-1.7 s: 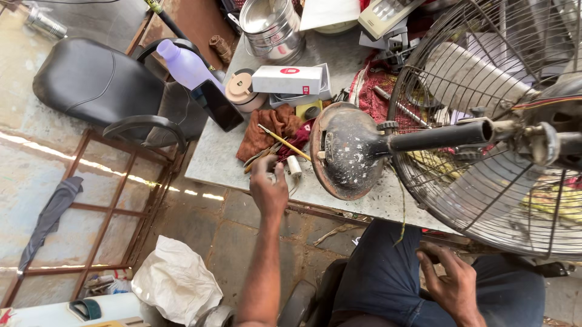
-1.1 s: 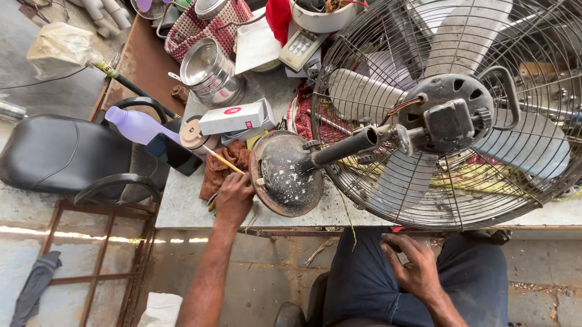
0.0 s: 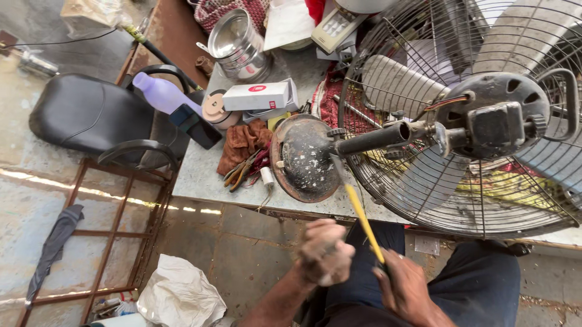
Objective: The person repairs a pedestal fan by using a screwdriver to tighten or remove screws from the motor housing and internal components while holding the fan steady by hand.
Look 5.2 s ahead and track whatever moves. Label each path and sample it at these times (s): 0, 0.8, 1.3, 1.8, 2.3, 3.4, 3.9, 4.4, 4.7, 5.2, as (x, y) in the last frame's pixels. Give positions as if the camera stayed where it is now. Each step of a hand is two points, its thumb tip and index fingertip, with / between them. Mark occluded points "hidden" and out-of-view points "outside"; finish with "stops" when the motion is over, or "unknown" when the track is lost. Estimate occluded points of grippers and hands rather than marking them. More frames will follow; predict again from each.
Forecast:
long yellow screwdriver with green handle: (368, 232) (385, 240) (378, 249) (374, 248) (375, 246) (372, 249) (378, 254) (372, 256) (370, 254) (365, 251)
left hand: (347, 252)/(351, 248) (319, 168)/(313, 125) (344, 178)/(339, 124) (344, 179)/(339, 125) (343, 177)/(338, 125) (336, 165)/(336, 123) (337, 168)/(333, 122) (341, 140)/(340, 132) stops
right hand: (376, 269)/(378, 249) (397, 277)/(399, 259) (388, 292)/(391, 264) (386, 290)/(386, 265) (391, 292)/(387, 266) (389, 292)/(377, 277) (398, 302)/(394, 285) (391, 303)/(378, 296) (388, 302)/(384, 294) (374, 290)/(365, 279)

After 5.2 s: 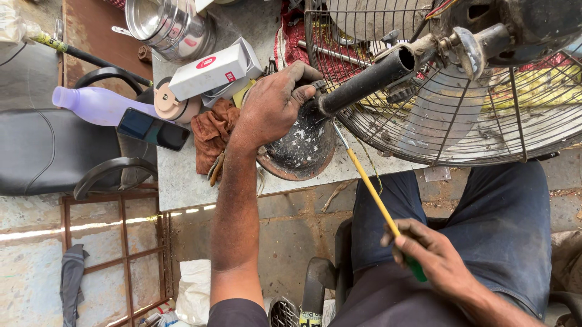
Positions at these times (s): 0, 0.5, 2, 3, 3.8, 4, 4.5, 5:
long yellow screwdriver with green handle: (379, 203) (369, 202) (371, 209) (370, 206) (387, 227) (401, 237) (405, 239) (413, 229)
left hand: (315, 90)/(315, 79) (316, 87)/(316, 78) (367, 199)/(371, 190) (366, 196)/(368, 182) (340, 165)/(345, 147) (336, 153)/(351, 147) (334, 141)/(350, 135) (347, 167)/(351, 151)
right hand: (400, 241)/(387, 231) (374, 237)/(382, 232) (376, 238)/(386, 234) (378, 239)/(377, 235) (398, 244)/(391, 251) (412, 252)/(400, 257) (420, 260)/(408, 265) (431, 244)/(416, 242)

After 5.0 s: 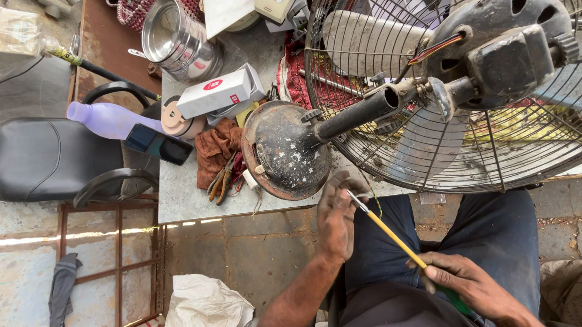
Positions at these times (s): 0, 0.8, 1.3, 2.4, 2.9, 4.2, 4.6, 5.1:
long yellow screwdriver with green handle: (410, 253) (417, 254) (421, 246) (424, 242) (435, 215) (439, 204) (479, 193) (522, 176)
left hand: (344, 189)/(349, 174) (315, 133)/(313, 113) (314, 106)/(315, 105) (320, 111)/(307, 121) (379, 115)/(370, 77) (369, 80)/(368, 93) (366, 79)/(366, 88) (407, 131)/(371, 72)
right hand: (427, 269)/(413, 267) (436, 272)/(419, 265) (442, 265)/(424, 255) (445, 271)/(428, 258) (452, 250)/(433, 238) (449, 245)/(440, 229) (493, 252)/(501, 220) (515, 246)/(521, 217)

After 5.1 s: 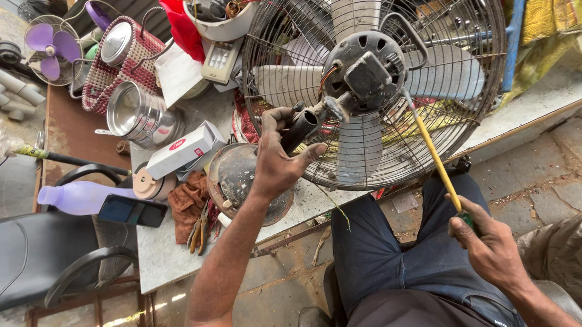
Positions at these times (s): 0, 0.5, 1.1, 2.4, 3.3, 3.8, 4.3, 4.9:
long yellow screwdriver with green handle: (439, 165) (450, 178) (410, 187) (359, 200) (351, 198) (341, 205) (337, 210) (325, 213)
left hand: (325, 150)/(292, 114) (329, 152)/(294, 120) (378, 169)/(366, 148) (363, 159)/(357, 138) (360, 158)/(351, 137) (347, 282)/(319, 247) (319, 271)/(338, 279) (341, 286)/(315, 276)
right hand: (454, 223)/(451, 198) (458, 228)/(457, 202) (429, 242)/(421, 231) (358, 250)/(350, 248) (352, 249)/(337, 246) (328, 272)/(334, 257) (343, 238)/(328, 231) (330, 244)/(329, 235)

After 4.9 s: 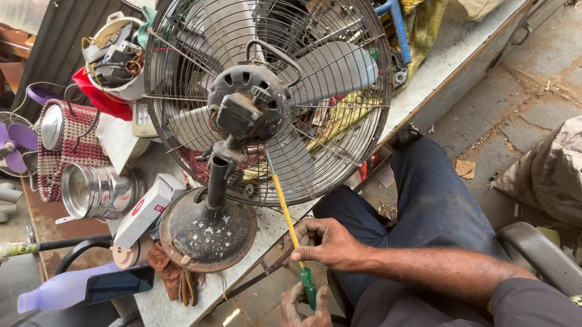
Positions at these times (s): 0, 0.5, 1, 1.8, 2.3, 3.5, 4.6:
long yellow screwdriver with green handle: (290, 225) (289, 229) (291, 230) (295, 230) (305, 213) (313, 208) (315, 214)
left hand: (327, 289)/(302, 286) (283, 284)/(305, 270) (303, 290)/(316, 273) (300, 294)/(326, 287) (329, 263)/(323, 259) (334, 276)/(339, 270) (339, 297)/(333, 263)
right hand: (295, 258)/(294, 248) (296, 249)/(286, 249) (293, 255)/(289, 250) (300, 258)/(290, 252) (295, 259)/(295, 237) (297, 239)/(298, 228) (303, 243)/(305, 224)

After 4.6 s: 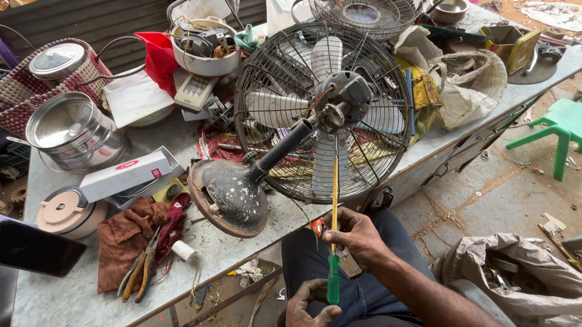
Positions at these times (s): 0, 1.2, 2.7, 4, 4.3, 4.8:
long yellow screwdriver with green handle: (335, 218) (327, 226) (315, 276) (398, 202) (394, 203) (390, 207)
left hand: (339, 308)/(326, 283) (329, 294)/(331, 283) (346, 318)/(342, 305) (399, 181)/(385, 180) (376, 161)/(366, 157) (358, 140)/(351, 72)
right hand: (325, 236)/(325, 224) (326, 140)/(327, 141) (346, 287)/(349, 262) (430, 228)/(439, 209) (427, 228)/(432, 210) (424, 231)/(427, 212)

